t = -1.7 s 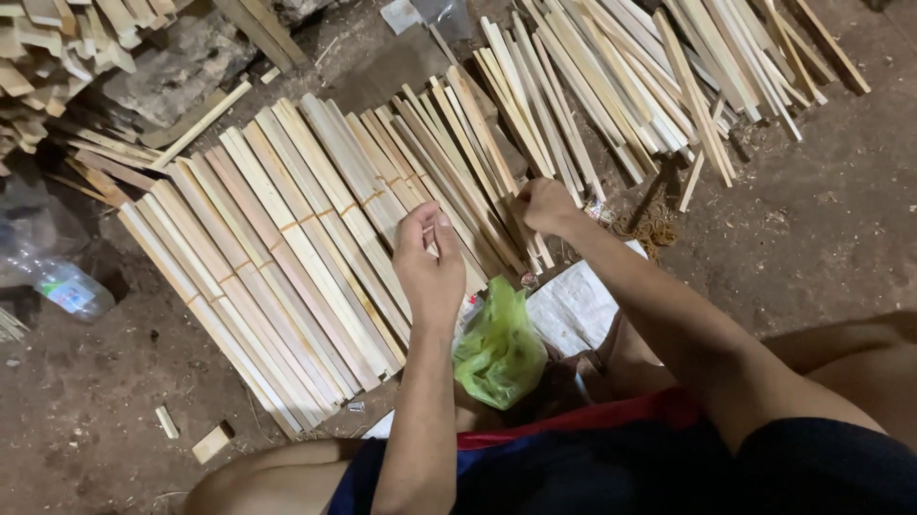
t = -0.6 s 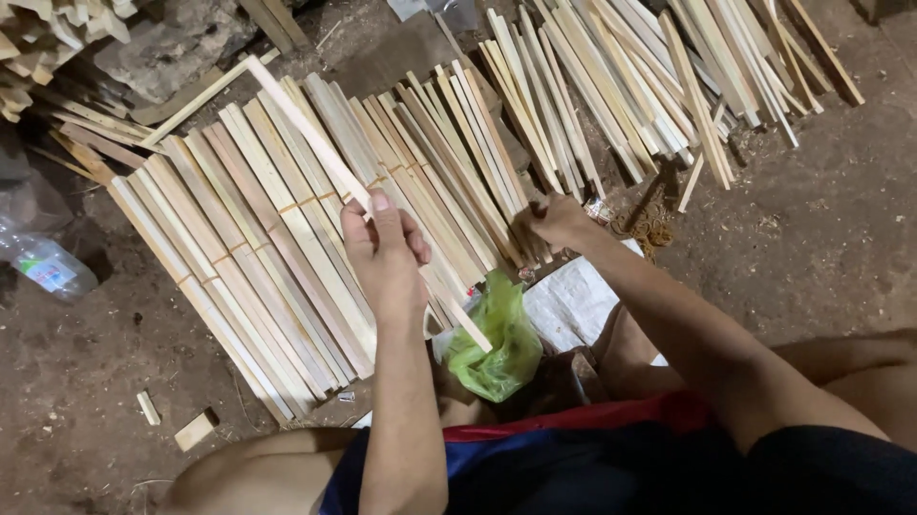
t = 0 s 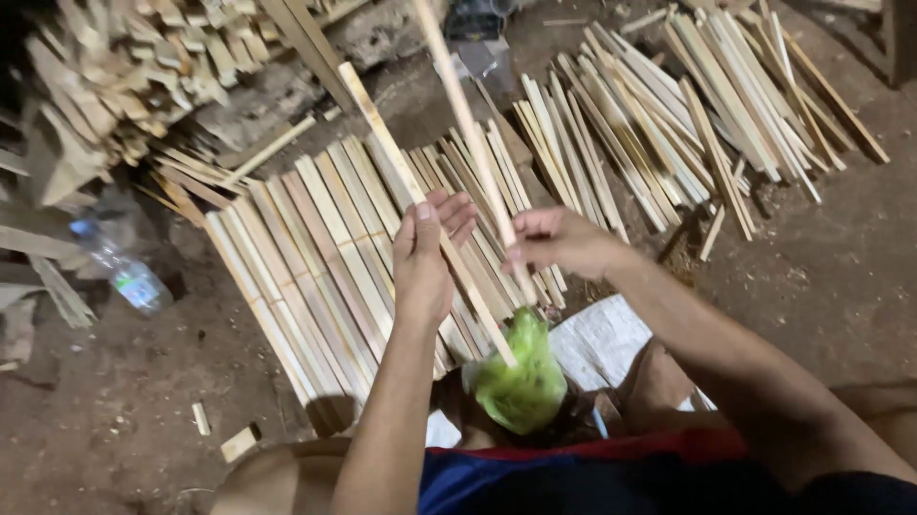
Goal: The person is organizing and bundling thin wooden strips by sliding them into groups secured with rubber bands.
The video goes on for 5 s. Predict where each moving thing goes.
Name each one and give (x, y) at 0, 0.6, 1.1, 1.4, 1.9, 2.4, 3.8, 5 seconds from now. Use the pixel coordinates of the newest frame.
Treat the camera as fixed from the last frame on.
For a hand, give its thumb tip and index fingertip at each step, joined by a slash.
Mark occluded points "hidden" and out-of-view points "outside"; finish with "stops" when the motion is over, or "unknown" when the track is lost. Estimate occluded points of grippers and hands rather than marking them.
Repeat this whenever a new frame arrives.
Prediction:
pair of pinkish wooden strips: (428, 215) (468, 235) (480, 243) (483, 244) (487, 249) (510, 222) (511, 248) (503, 246)
orange rubber band: hidden hidden hidden hidden hidden hidden (541, 231) (560, 235)
left hand: (419, 204)/(442, 192) (467, 225)/(473, 211) (476, 234)/(487, 222) (479, 232)/(494, 228) (477, 221)/(489, 220) (504, 211)/(514, 207) (508, 242)/(532, 258) (527, 253)/(520, 268)
right hand: (513, 255)/(512, 250) (509, 351)/(505, 330) (518, 343)/(519, 341) (513, 349)/(523, 341) (508, 359)/(528, 352) (619, 228)/(621, 229) (549, 185)/(547, 206) (631, 123)/(571, 140)

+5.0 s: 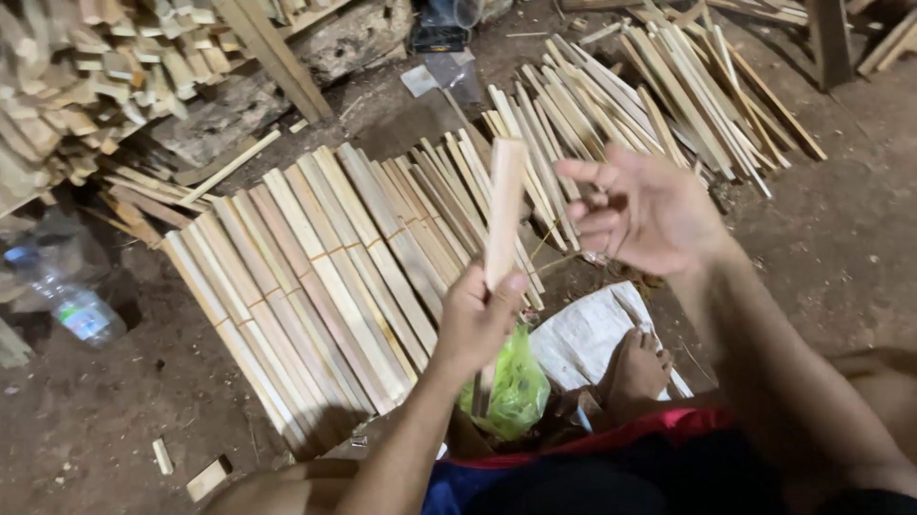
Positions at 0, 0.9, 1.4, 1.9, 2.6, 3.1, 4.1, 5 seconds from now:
pair of pinkish wooden strips: (499, 265) (500, 262) (615, 177) (533, 171) (398, 235) stops
pair of cream wooden strips: (500, 209) (500, 209) (500, 209) (500, 209) (500, 209) (500, 209) (500, 209) (488, 163)
orange rubber band: (552, 250) (501, 254) (622, 165) (530, 173) (392, 226) (390, 229) (398, 227) (398, 227)
left hand: (521, 270)/(513, 283) (511, 280)/(496, 253) (546, 301)/(555, 324) (512, 289)/(529, 300) (413, 279)/(377, 249) (423, 284)/(394, 256) (423, 240)/(458, 229) (440, 226)/(439, 217)
right hand: (613, 144)/(556, 161) (536, 225)/(535, 210) (650, 110)/(618, 108) (548, 158)/(539, 171) (432, 280)/(421, 244) (429, 272)/(418, 252) (523, 245)/(519, 239) (526, 268)/(526, 258)

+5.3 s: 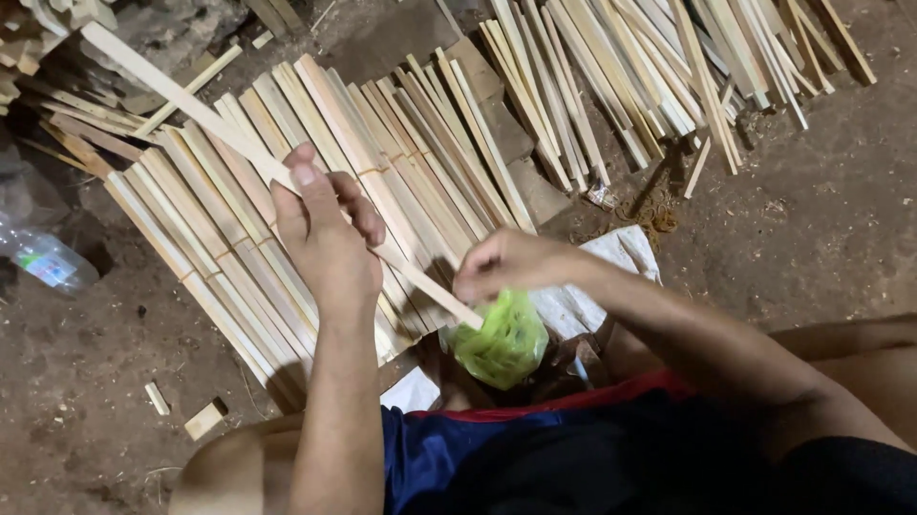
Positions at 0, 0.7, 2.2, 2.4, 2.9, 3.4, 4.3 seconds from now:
pair of cream wooden strips: (287, 177) (354, 210) (396, 211) (395, 213) (392, 228) (395, 230) (440, 203)
left hand: (295, 169)/(308, 149) (321, 173)/(358, 171) (373, 184)/(405, 184) (374, 178)/(402, 184) (364, 175)/(390, 170) (367, 176)/(392, 171) (420, 168)/(443, 171)
right hand: (461, 302)/(464, 300) (526, 230)/(532, 226) (450, 308)/(468, 292) (449, 317)/(471, 303) (448, 327)/(477, 317) (557, 199)/(559, 191) (588, 221)/(591, 222)

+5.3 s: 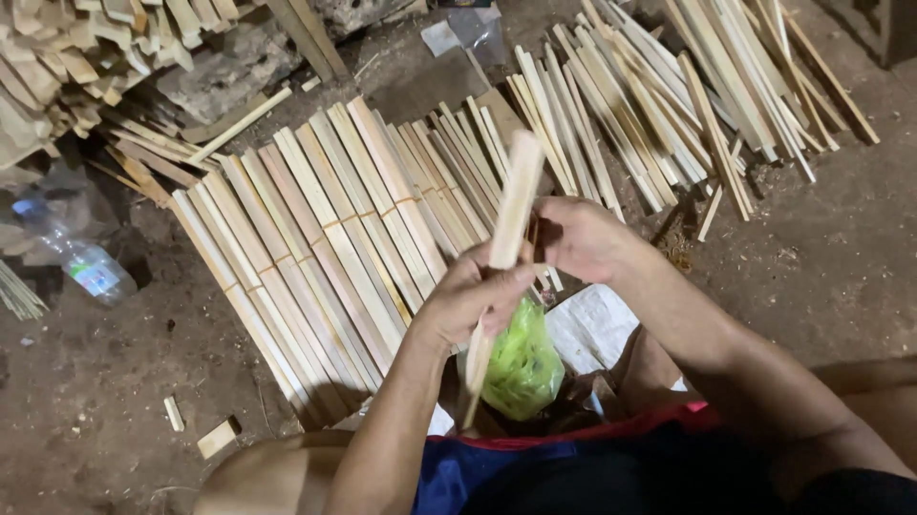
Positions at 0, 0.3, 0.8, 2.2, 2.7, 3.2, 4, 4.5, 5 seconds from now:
pair of cream wooden strips: (497, 272) (513, 284) (435, 258) (494, 259) (644, 132) (572, 135) (355, 240) (245, 262) (245, 264)
orange rubber band: (534, 229) (557, 185) hidden (501, 226) (644, 131) (569, 135) (348, 229) (239, 257) (239, 258)
left hand: (530, 267)/(530, 261) (542, 291)/(543, 288) (428, 200)/(440, 213) (513, 255)/(504, 227) (552, 274)/(559, 288) (536, 252)/(546, 279) (257, 252)/(251, 244) (233, 275)/(238, 266) (252, 274)/(247, 271)
right hand: (533, 214)/(523, 224) (602, 132)/(594, 166) (508, 287)/(473, 288) (525, 251)/(514, 254) (681, 62)/(653, 69) (579, 133)/(570, 133) (378, 283)/(381, 256) (279, 298)/(259, 277) (280, 285)/(256, 277)

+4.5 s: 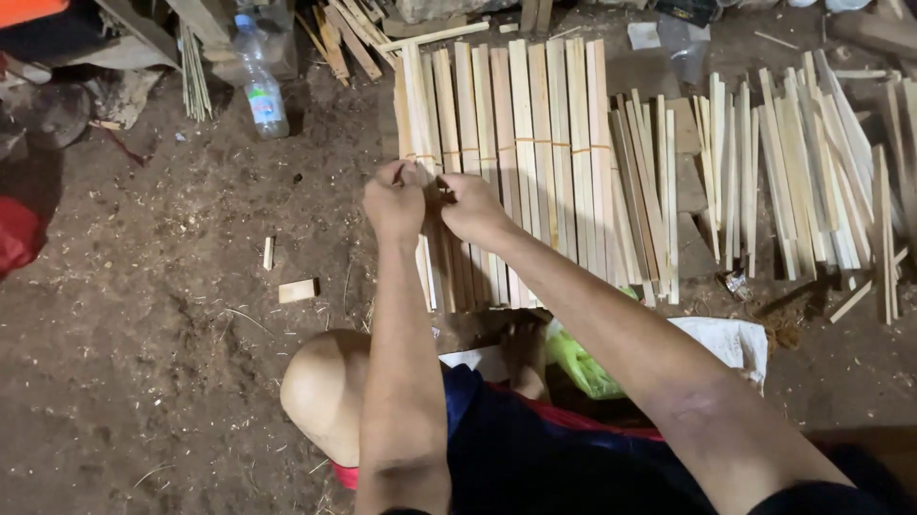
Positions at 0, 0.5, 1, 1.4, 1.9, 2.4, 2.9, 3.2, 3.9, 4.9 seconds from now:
pair of whitish wooden strips: (666, 197) (666, 197) (666, 197) (666, 197) (666, 197) (666, 197) (666, 197) (670, 188) (679, 91) (656, 177)
left hand: (408, 171)/(412, 166) (418, 179)/(412, 174) (442, 151)/(437, 145) (619, 177)/(654, 199) (740, 237)/(729, 232) (686, 245)/(683, 243) (686, 241)/(685, 241) (687, 240)/(685, 242) (696, 180)/(677, 164) (679, 194)/(671, 184)
right hand: (439, 210)/(427, 184) (446, 199)/(426, 182) (485, 180)/(477, 163) (644, 232)/(641, 203) (754, 293)/(753, 304) (704, 242)/(707, 243) (679, 245)/(686, 252) (689, 268)/(694, 265) (704, 244)/(711, 222) (666, 280)/(663, 258)

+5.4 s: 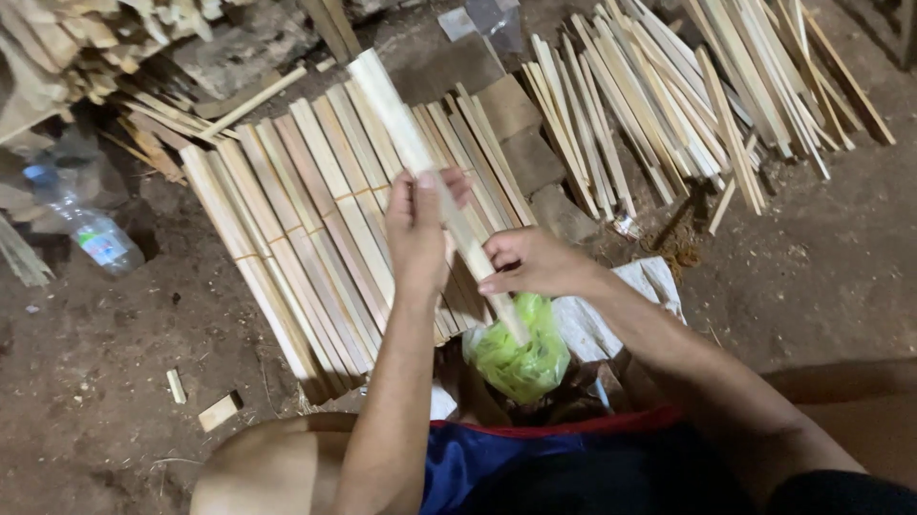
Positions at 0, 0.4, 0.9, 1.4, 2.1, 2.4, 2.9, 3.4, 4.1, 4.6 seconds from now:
pair of whitish wooden strips: (437, 196) (476, 219) (523, 236) (522, 239) (508, 234) (514, 246) (559, 261) (497, 238) (575, 266) (552, 236)
orange rubber band: hidden hidden hidden hidden (536, 198) (546, 198) (636, 179) hidden hidden (562, 212)
left hand: (420, 175)/(434, 165) (479, 175)/(493, 184) (539, 200)/(549, 202) (540, 199)/(550, 202) (544, 201)/(537, 209) (550, 228)/(546, 234) (589, 276)/(581, 249) (507, 191)/(511, 206) (596, 266)/(584, 266) (577, 228)/(560, 212)
right hand: (485, 289)/(485, 268) (594, 172)/(594, 170) (642, 241)/(645, 233) (645, 237)/(647, 239) (544, 199)/(544, 195) (556, 180)/(549, 196) (669, 160)/(649, 146) (585, 248)/(564, 260) (663, 174)/(650, 188) (556, 155)/(546, 159)

